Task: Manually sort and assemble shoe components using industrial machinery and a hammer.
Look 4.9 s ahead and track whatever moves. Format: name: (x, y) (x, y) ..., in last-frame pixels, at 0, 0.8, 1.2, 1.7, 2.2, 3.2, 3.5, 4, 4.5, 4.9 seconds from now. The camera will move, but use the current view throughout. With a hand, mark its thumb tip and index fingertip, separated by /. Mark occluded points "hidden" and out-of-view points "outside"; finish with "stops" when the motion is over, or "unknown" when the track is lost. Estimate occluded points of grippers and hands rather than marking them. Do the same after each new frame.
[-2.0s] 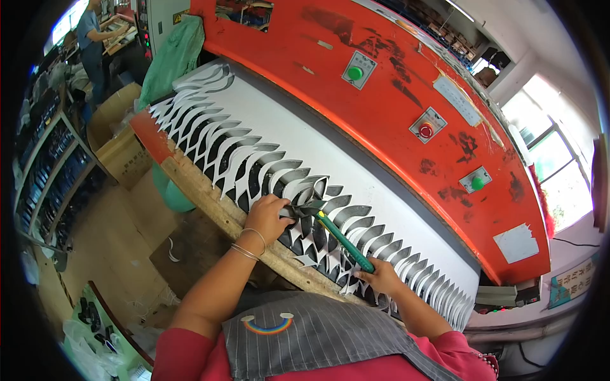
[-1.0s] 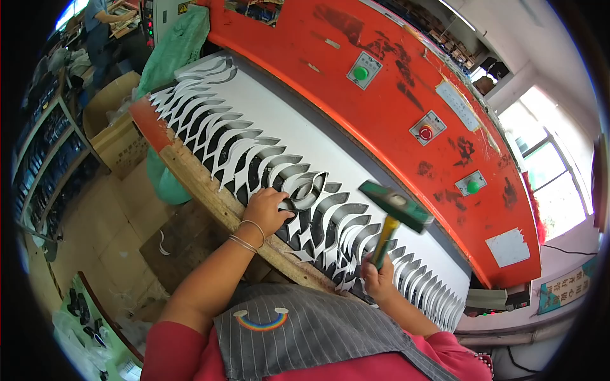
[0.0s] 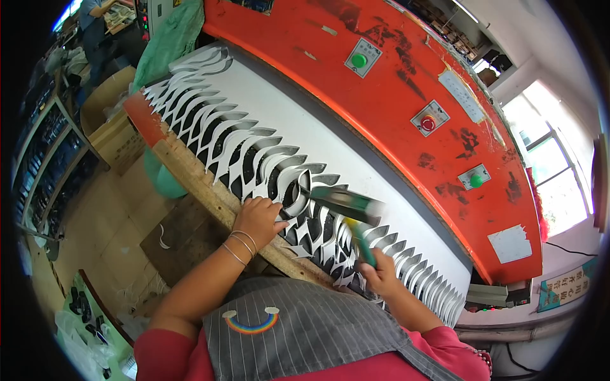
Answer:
hammer with green and yellow handle: (354, 227) (329, 213) (326, 220) (392, 208) (325, 207) (323, 222) (327, 214) (317, 223) (344, 205) (329, 216)
curved black metal cutting die: (296, 197) (296, 193) (295, 194) (290, 191) (290, 190) (289, 200) (289, 200) (290, 198) (288, 203) (283, 197)
left hand: (285, 225)/(279, 208) (284, 219)/(278, 203) (282, 219)/(278, 204) (275, 218)/(273, 198) (271, 217)/(271, 198) (271, 221)/(272, 202) (271, 219)/(271, 200) (271, 218)/(271, 199) (271, 205)/(279, 203) (266, 194)/(276, 192)
right hand: (361, 266)/(364, 262) (351, 252)/(361, 254) (347, 252)/(357, 252) (369, 254)/(369, 254) (345, 250)/(353, 254) (344, 255)/(354, 253) (343, 254)/(352, 258) (333, 263)/(344, 264) (350, 259)/(351, 268) (337, 268)/(338, 273)

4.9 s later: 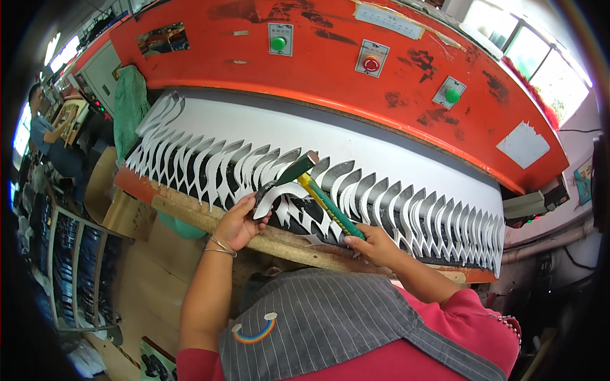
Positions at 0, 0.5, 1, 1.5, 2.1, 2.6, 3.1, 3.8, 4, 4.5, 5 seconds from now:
hammer with green and yellow handle: (318, 194) (312, 216) (316, 207) (329, 197) (320, 191) (308, 190) (325, 179) (365, 178) (308, 197) (307, 197) (311, 201)
curved black metal cutting die: (272, 195) (268, 216) (276, 191) (283, 202) (283, 179) (281, 184) (290, 179) (287, 185) stops
left hand: (254, 200)/(264, 194) (263, 236)/(257, 215) (278, 217)/(265, 205) (283, 203)/(276, 189) (277, 192)/(263, 182) (278, 200)/(264, 186) (281, 200)/(270, 187) (280, 209)/(266, 199) (282, 210)/(269, 201) (285, 210)/(270, 203) (288, 210)/(272, 203)
right hand: (346, 240)/(352, 244) (346, 254)/(353, 252) (345, 244)/(354, 244) (352, 234)/(358, 233) (343, 233)/(351, 234) (333, 232)/(346, 233) (339, 227)/(351, 225) (341, 235)/(349, 228) (333, 236)/(347, 232) (336, 232)/(351, 231) (339, 238)/(353, 236)

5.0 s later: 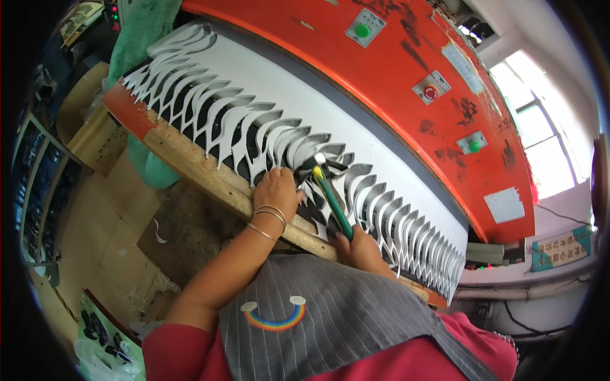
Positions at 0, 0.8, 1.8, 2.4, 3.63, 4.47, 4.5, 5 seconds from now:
hammer with green and yellow handle: (326, 190) (395, 169) (496, 89) (492, 72) stops
curved black metal cutting die: (310, 171) (318, 171) (314, 169) (330, 162) (318, 271) (306, 254) (308, 257) (313, 265)
left hand: (300, 192)/(286, 180) (303, 196)/(288, 183) (297, 188)/(286, 172) (321, 189)/(300, 162) (336, 295)/(328, 257) (322, 285)/(312, 255) (323, 288)/(312, 256) (335, 298)/(314, 262)
right hand: (345, 234)/(355, 236) (367, 231)/(375, 235) (509, 106)/(498, 97) (340, 170)/(318, 172) (332, 292)/(332, 282) (328, 286)/(332, 275) (328, 287)/(333, 276) (325, 288)/(333, 282)

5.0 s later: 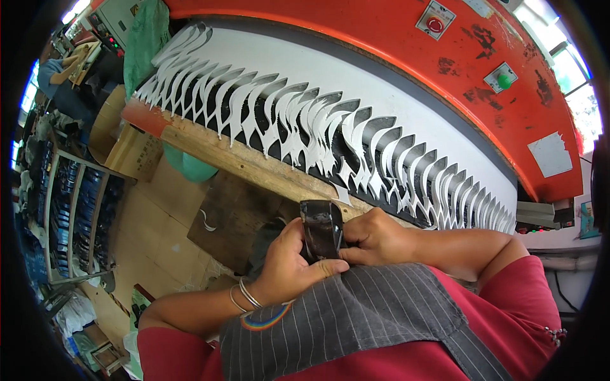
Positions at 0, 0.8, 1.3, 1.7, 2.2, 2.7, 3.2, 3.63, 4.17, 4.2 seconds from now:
hammer with green and yellow handle: outside outside outside outside outside outside (481, 72) (363, 144) (360, 135) (352, 138)
curved black metal cutting die: (322, 231) (298, 221) (299, 230) (315, 233) (321, 218) (328, 112) (315, 125) stops
left hand: (344, 268)/(325, 226) (291, 242)/(287, 202) (302, 255)/(299, 212) (319, 255)/(320, 216) (330, 244)/(331, 209) (322, 134)/(311, 117) (310, 155)/(299, 141) stops
right hand: (339, 257)/(349, 249) (326, 233)/(307, 199) (331, 239)/(315, 197) (332, 243)/(308, 202) (337, 226)/(309, 183) outside (459, 97)/(445, 86) (375, 176)/(376, 173) (379, 156)/(387, 161) (376, 156)/(387, 162)

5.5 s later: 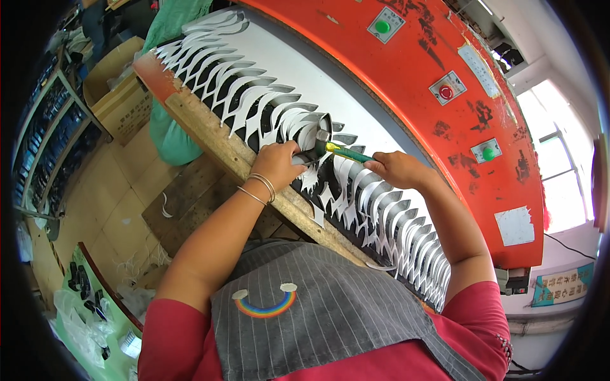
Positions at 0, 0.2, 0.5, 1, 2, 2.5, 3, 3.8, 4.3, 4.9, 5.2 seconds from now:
hammer with green and yellow handle: (343, 152) (341, 153) (341, 153) (341, 152) (366, 133) (341, 150) (336, 155) (337, 164) (336, 160) (530, 75) (509, 69)
curved black metal cutting die: (315, 141) (314, 140) (314, 140) (313, 138) (310, 138) (310, 137) (308, 141) (312, 140) (312, 138) (309, 140) (296, 141)
left hand: (303, 168)/(295, 153) (302, 169)/(294, 154) (303, 169)/(294, 155) (302, 168)/(295, 153) (300, 162)/(292, 147) (300, 164)/(293, 148) (294, 170)/(290, 155) (295, 169)/(293, 153) (294, 165)/(292, 150) (295, 168)/(291, 152) (286, 151)/(287, 143)
right hand: (368, 165)/(379, 171) (363, 166)/(370, 168) (361, 171)/(370, 177) (355, 170)/(368, 175) (374, 161)/(373, 169) (353, 171)/(364, 178) (353, 175)/(365, 181) (354, 177)/(367, 180) (348, 173)/(360, 175) (523, 88)/(521, 104) (505, 72)/(511, 76)

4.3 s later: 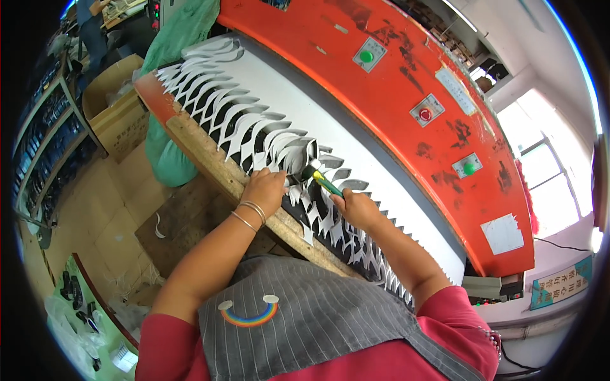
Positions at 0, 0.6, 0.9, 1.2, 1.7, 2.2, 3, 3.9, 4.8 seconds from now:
hammer with green and yellow handle: (323, 182) (504, 88) (484, 86) (505, 118) (505, 118) (505, 118) hidden hidden hidden
curved black metal cutting die: (301, 163) (299, 164) (287, 165) (304, 177) (298, 188) (312, 193) (309, 226) (400, 231) (321, 227)
curved white cut pieces: hidden hidden hidden (302, 192) (293, 198) (290, 197) (286, 267) (229, 216) (314, 190)
left hand: (285, 188)/(283, 174) (286, 190)/(282, 176) (278, 174)/(279, 167) (283, 167)/(289, 163) (301, 196)/(306, 189) (300, 203)/(308, 203) (286, 269)/(278, 264) (185, 171)/(182, 223) (314, 226)/(318, 219)
right hand: (335, 194)/(347, 196) (499, 102)/(499, 117) (481, 89)/(487, 92) (333, 179)/(329, 158) (312, 183)/(302, 200) (332, 194)/(307, 200) (318, 241)/(310, 247) (393, 238)/(389, 241) (335, 251)/(333, 232)

